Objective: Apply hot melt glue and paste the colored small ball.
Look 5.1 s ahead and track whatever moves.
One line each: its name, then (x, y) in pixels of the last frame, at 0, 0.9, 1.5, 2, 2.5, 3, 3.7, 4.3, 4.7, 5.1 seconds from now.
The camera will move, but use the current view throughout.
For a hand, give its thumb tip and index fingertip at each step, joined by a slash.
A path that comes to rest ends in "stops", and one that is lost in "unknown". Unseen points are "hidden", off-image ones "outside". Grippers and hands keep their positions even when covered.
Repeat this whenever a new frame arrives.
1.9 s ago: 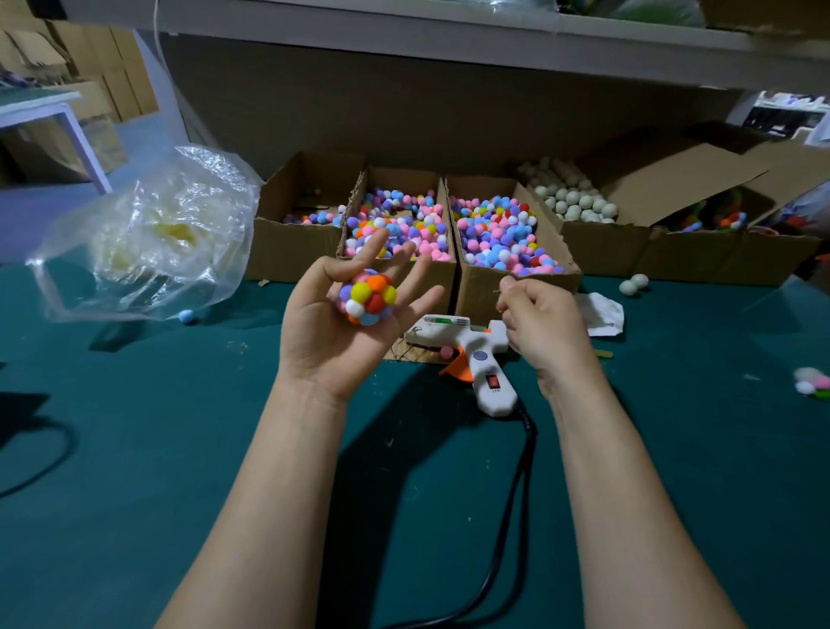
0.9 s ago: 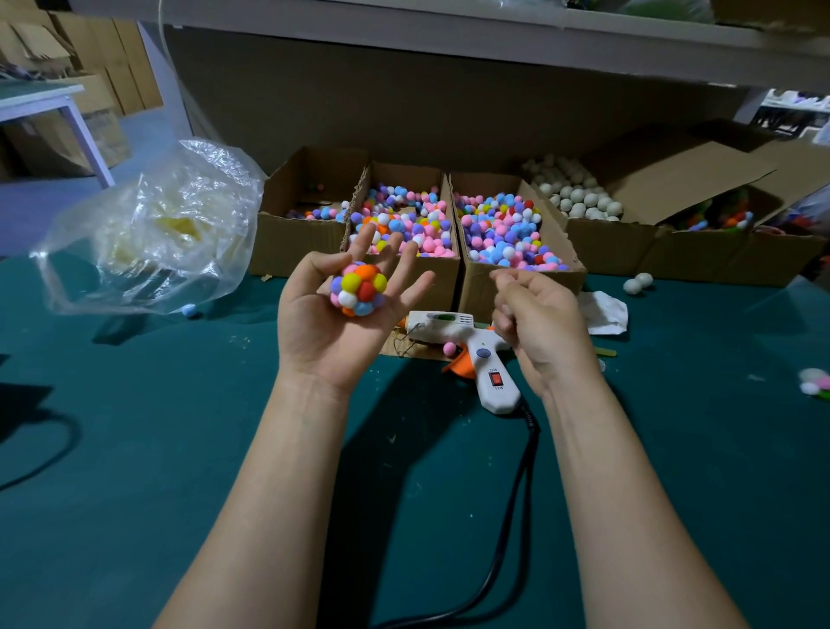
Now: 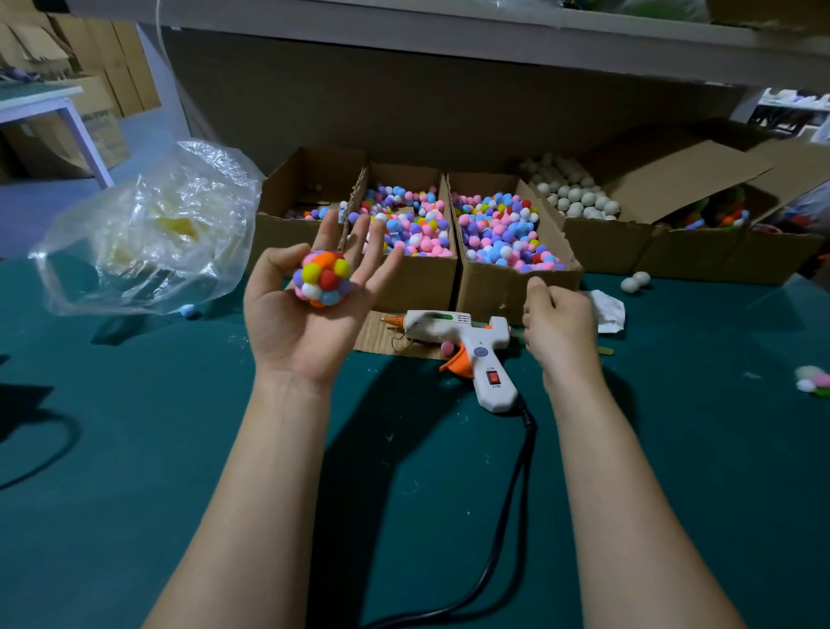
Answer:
multicolored pom-pom ball: (323, 279) (365, 295) (360, 292) (351, 289) (353, 290) (355, 290) (355, 289) (345, 294) (376, 302) (391, 314)
left hand: (324, 243)/(350, 199) (371, 264)/(398, 222) (365, 262)/(393, 219) (356, 257)/(385, 215) (355, 256)/(384, 215) (359, 257)/(387, 217) (361, 259)/(392, 221) (350, 261)/(362, 239) (383, 273)/(399, 258) (399, 288)/(408, 267)
right hand: (534, 280)/(522, 312) (504, 290)/(477, 291) (507, 273)/(488, 271) (502, 268)/(491, 293) (495, 286)/(476, 276) (488, 289)/(479, 275) (557, 288)/(540, 266) (537, 256)/(540, 270) (484, 271)/(486, 306) (491, 262)/(480, 267)

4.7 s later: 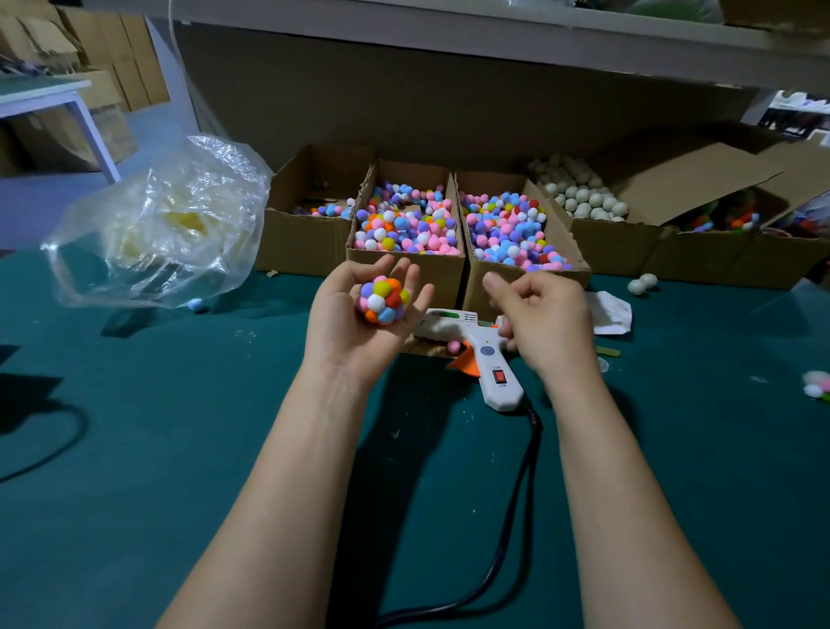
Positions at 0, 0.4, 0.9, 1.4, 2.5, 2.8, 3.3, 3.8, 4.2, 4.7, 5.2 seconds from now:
multicolored pom-pom ball: (384, 300) (399, 311) stops
left hand: (393, 270)/(408, 256) (407, 286)/(417, 265) (405, 278)/(418, 260) (403, 281)/(417, 260) stops
right hand: (492, 270)/(494, 306) (500, 261)/(489, 266) (486, 265)/(489, 301) (482, 265)/(474, 314) (489, 274)/(486, 294) (487, 267)/(484, 318) (462, 289)/(486, 320) (473, 293)/(474, 299) (471, 302)/(475, 295) (479, 291)/(477, 277) (468, 284)/(474, 277)

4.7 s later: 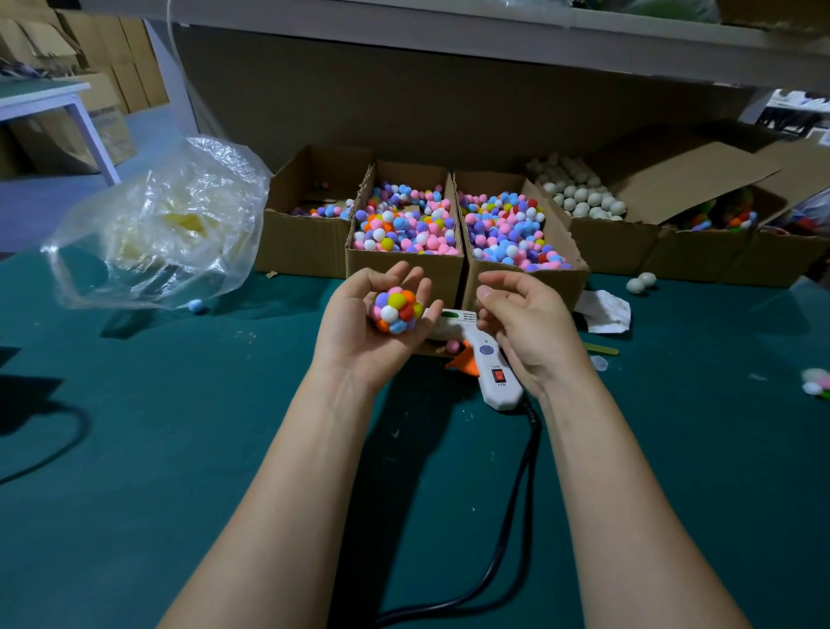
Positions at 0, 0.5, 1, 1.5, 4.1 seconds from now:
right hand: (478, 290)/(476, 276) (467, 283)/(473, 277) (462, 283)/(458, 277) (464, 293)/(462, 286) (283, 243)/(322, 175)

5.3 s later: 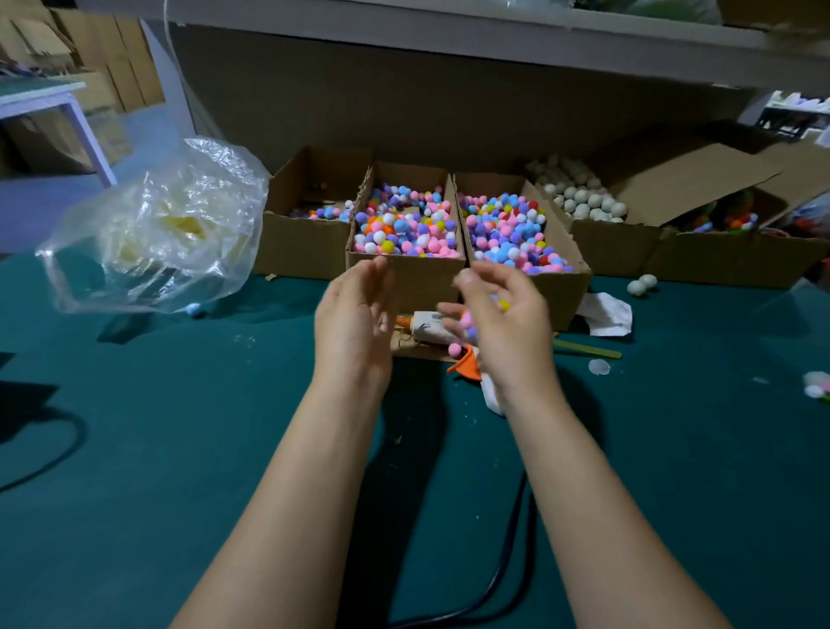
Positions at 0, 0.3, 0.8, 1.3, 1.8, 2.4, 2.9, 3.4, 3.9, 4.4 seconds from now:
left hand: (371, 264)/(379, 260) (355, 273)/(358, 284) (386, 265)/(390, 265) (398, 265)/(402, 306) (435, 290)/(436, 309) (372, 282)/(384, 291) (394, 269)/(400, 315) (428, 286)/(426, 300) (399, 269)/(402, 310) (421, 282)/(423, 286)
right hand: (459, 274)/(464, 265) (481, 275)/(474, 273) (483, 277)/(476, 275) (476, 274)/(461, 279) (467, 282)/(457, 290) (487, 280)/(474, 286) (497, 266)/(479, 272) (494, 268)/(492, 259) (485, 273)/(482, 267) (482, 273)/(480, 266)

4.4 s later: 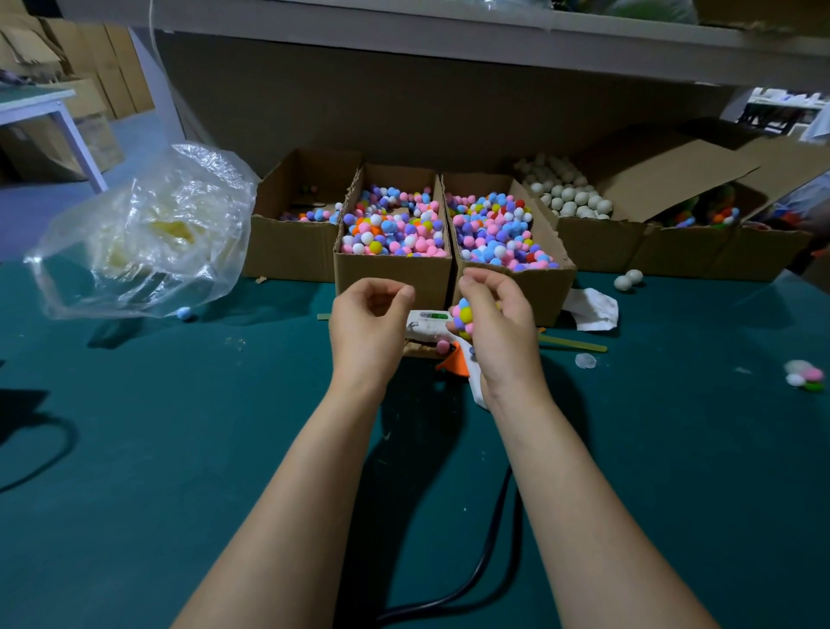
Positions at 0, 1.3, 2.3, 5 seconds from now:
left hand: (407, 281)/(409, 285) (437, 285)/(411, 323) (442, 305)/(414, 323) unknown
right hand: (466, 270)/(465, 264) (430, 287)/(428, 294) (438, 298)/(439, 314) (312, 337)/(327, 273)

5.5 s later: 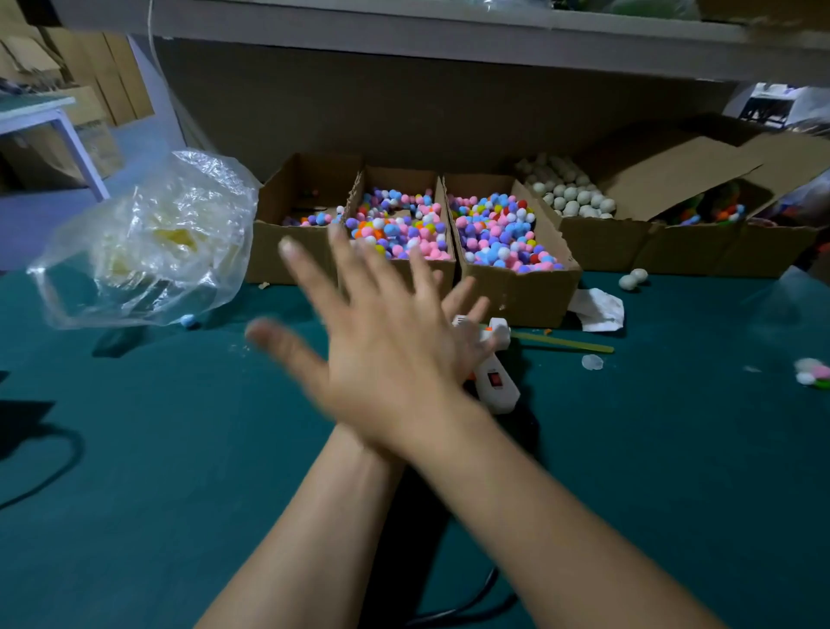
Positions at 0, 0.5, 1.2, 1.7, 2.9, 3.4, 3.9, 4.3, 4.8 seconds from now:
multicolored pom-pom ball: hidden (491, 267) (404, 302) (633, 178) hidden hidden (453, 321) (422, 317) (422, 311)

